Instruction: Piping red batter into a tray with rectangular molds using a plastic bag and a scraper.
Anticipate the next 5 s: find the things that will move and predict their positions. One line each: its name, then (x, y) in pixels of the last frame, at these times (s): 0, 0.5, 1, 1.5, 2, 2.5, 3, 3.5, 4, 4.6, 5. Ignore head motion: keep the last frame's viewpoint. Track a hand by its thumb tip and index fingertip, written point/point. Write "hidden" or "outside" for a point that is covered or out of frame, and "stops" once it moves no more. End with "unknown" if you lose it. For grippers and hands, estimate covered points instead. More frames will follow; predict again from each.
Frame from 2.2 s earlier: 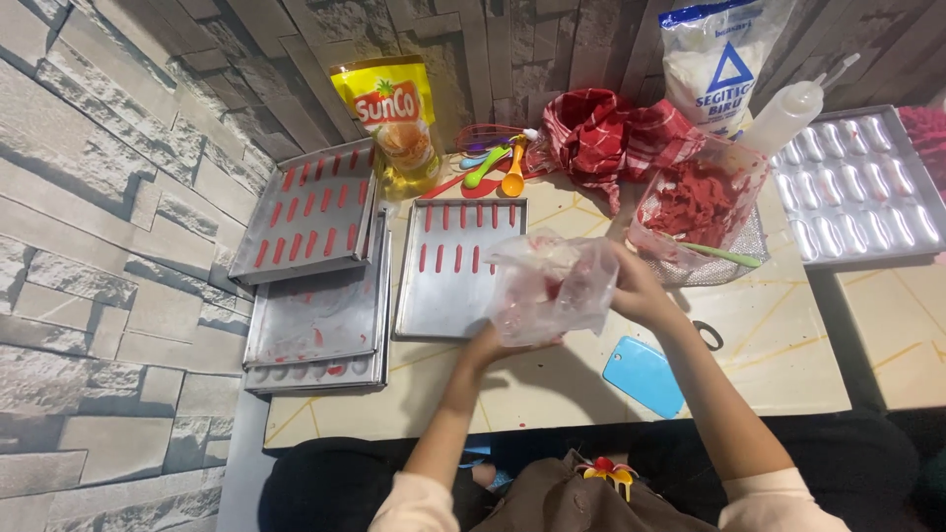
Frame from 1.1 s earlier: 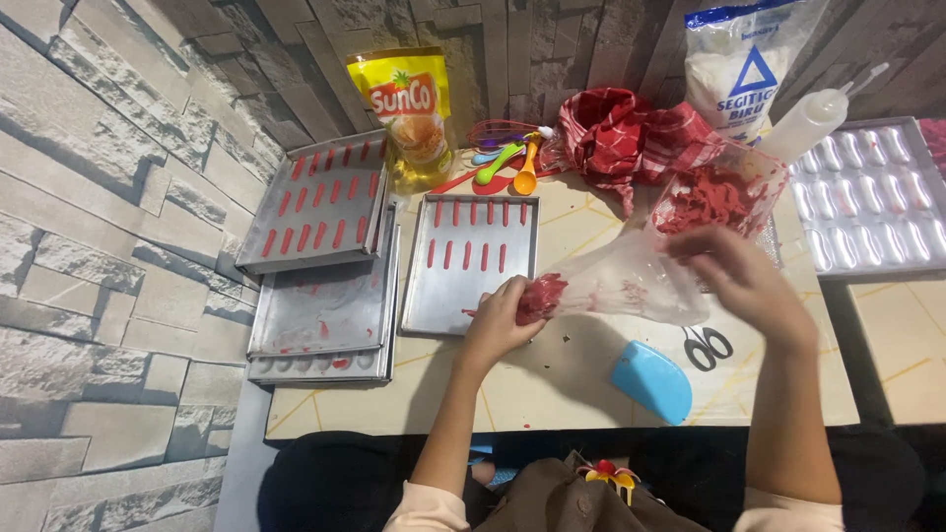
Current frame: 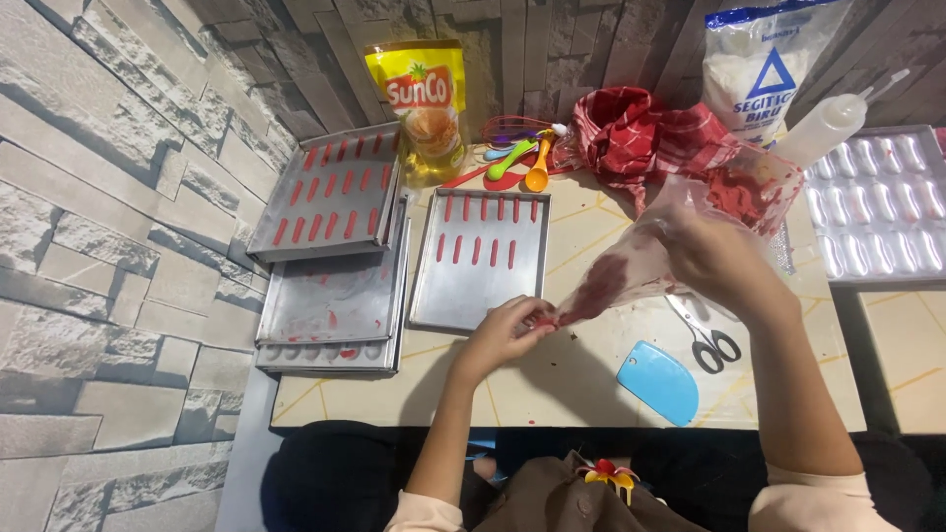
clear piping bag with red batter: (633, 266) (645, 250) (670, 244) (655, 251) (604, 292) (611, 286) (628, 224) (595, 290) (588, 286) (604, 308) (612, 272)
left hand: (552, 326)/(552, 314) (552, 320)/(554, 323) (525, 318)/(527, 297) (558, 328)/(559, 304) (573, 322)/(578, 301) (605, 331)/(593, 301) (543, 299)/(549, 279) (583, 322)/(568, 275) (560, 286)/(576, 272) (577, 290)/(585, 273) (562, 274)/(541, 239)
right hand: (668, 237)/(649, 231) (699, 218)/(691, 213) (714, 219)/(698, 220) (672, 230)/(683, 230) (603, 287)/(622, 277) (619, 269)/(623, 260) (627, 253)/(624, 229) (592, 364)/(586, 340) (635, 265)/(629, 249) (619, 285)/(619, 254) (663, 235)/(654, 208)

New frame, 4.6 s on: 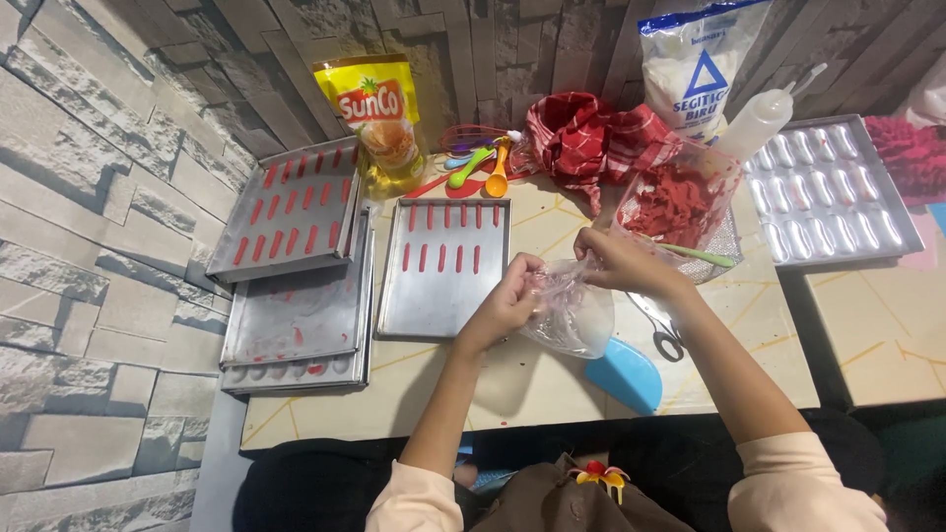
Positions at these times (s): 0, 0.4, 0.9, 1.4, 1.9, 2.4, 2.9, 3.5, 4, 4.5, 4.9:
clear piping bag with red batter: (565, 307) (567, 271) (553, 268) (546, 281) (535, 266) (524, 265) (552, 254) (514, 246) (539, 258) (534, 274) (538, 282)
left hand: (537, 291)/(543, 274) (518, 276)/(497, 243) (496, 265)/(481, 242) (460, 243)/(465, 233) (561, 324)/(550, 292) (527, 324)/(537, 303) (541, 306)/(550, 299) (532, 259)/(538, 251) (559, 284)/(556, 273) (543, 255)/(550, 261) (541, 262)/(547, 263)
right hand: (579, 284)/(577, 254) (612, 233)/(602, 208) (602, 253)/(592, 231) (596, 265)/(585, 248) (588, 242)/(589, 190) (583, 266)/(596, 186) (607, 232)/(612, 231) (612, 253)/(622, 208) (545, 314)/(551, 292) (547, 311)/(553, 324) (538, 329)/(539, 339)

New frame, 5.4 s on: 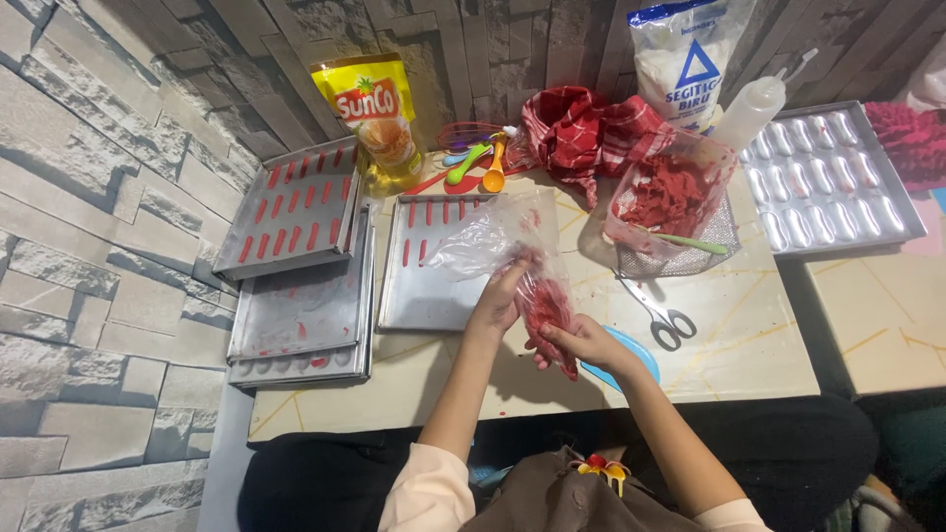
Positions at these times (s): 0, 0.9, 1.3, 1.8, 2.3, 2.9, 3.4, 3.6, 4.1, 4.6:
clear piping bag with red batter: (529, 278) (510, 285) (507, 328) (541, 325) (544, 318) (543, 319) (544, 319) (545, 315) (543, 320) (539, 327)
blue plastic scraper: (619, 359) (619, 359) (619, 359) (619, 359) (615, 361) (598, 298) (550, 255) (535, 257) (533, 258) (533, 284)
left hand: (531, 260)/(536, 260) (494, 259)/(507, 259) (503, 353)/(483, 328) (493, 362)/(498, 351) (576, 364)/(575, 331) (574, 367)/(577, 329) (573, 370)/(576, 332) (571, 368)/(576, 331) (571, 364)/(571, 338) (561, 371)/(554, 348)
right hand: (537, 331)/(547, 359) (548, 342)/(552, 359) (576, 298)/(576, 302) (591, 285)/(584, 257) (638, 420)/(613, 348) (622, 316)/(607, 277) (579, 266)/(563, 249) (572, 278)/(550, 258) (581, 296)/(553, 270) (551, 328)/(542, 297)

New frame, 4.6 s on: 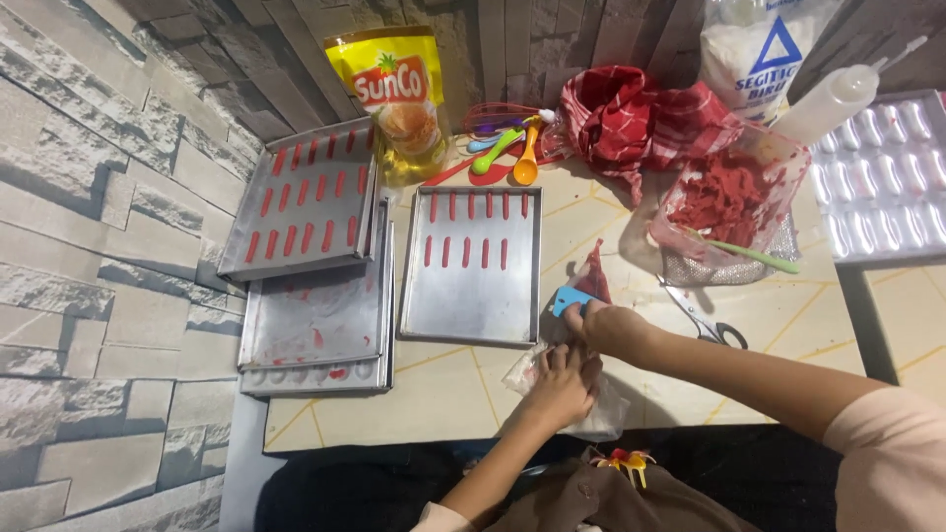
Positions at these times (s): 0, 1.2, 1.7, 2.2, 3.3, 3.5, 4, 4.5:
clear piping bag with red batter: (573, 343) (578, 326) (573, 327) (575, 331) (574, 332) (569, 325) (590, 334) (572, 339)
blue plastic scraper: (575, 304) (584, 306) (582, 295) (597, 299) (585, 285) (567, 276) (599, 295) (641, 319)
left hand: (599, 393)/(588, 365) (584, 382)/(579, 370) (586, 381)/(585, 369) (589, 381)/(581, 381) (593, 398)/(587, 388) (589, 392)/(583, 384) (602, 356)/(600, 325) (586, 406)/(580, 366)
right hand: (582, 338)/(574, 307) (599, 307)/(583, 290) (606, 276)/(594, 270) (604, 299)/(587, 281) (585, 292)/(581, 278) (597, 268)/(594, 260) (615, 286)/(600, 270) (643, 320)/(625, 304)

